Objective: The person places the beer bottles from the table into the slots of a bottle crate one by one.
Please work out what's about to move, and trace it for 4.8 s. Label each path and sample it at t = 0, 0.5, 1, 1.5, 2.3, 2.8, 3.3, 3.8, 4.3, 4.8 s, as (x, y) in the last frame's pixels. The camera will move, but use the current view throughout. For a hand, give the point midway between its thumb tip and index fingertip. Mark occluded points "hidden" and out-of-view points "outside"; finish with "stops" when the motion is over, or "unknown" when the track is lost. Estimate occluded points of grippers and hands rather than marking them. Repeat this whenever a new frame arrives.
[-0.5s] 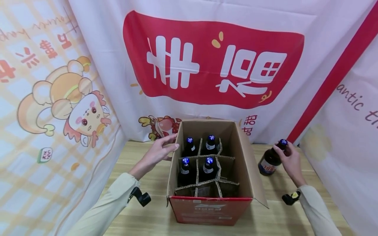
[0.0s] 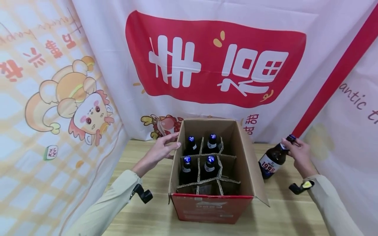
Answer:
dark beer bottle with blue cap: (274, 159) (279, 148) (272, 133) (255, 140) (209, 174) (213, 173) (208, 178) (207, 180) (207, 187) (205, 190)
right hand: (280, 138) (281, 126) (274, 113) (254, 118) (201, 154) (211, 148) (197, 162) (195, 169) (204, 188) (203, 192)

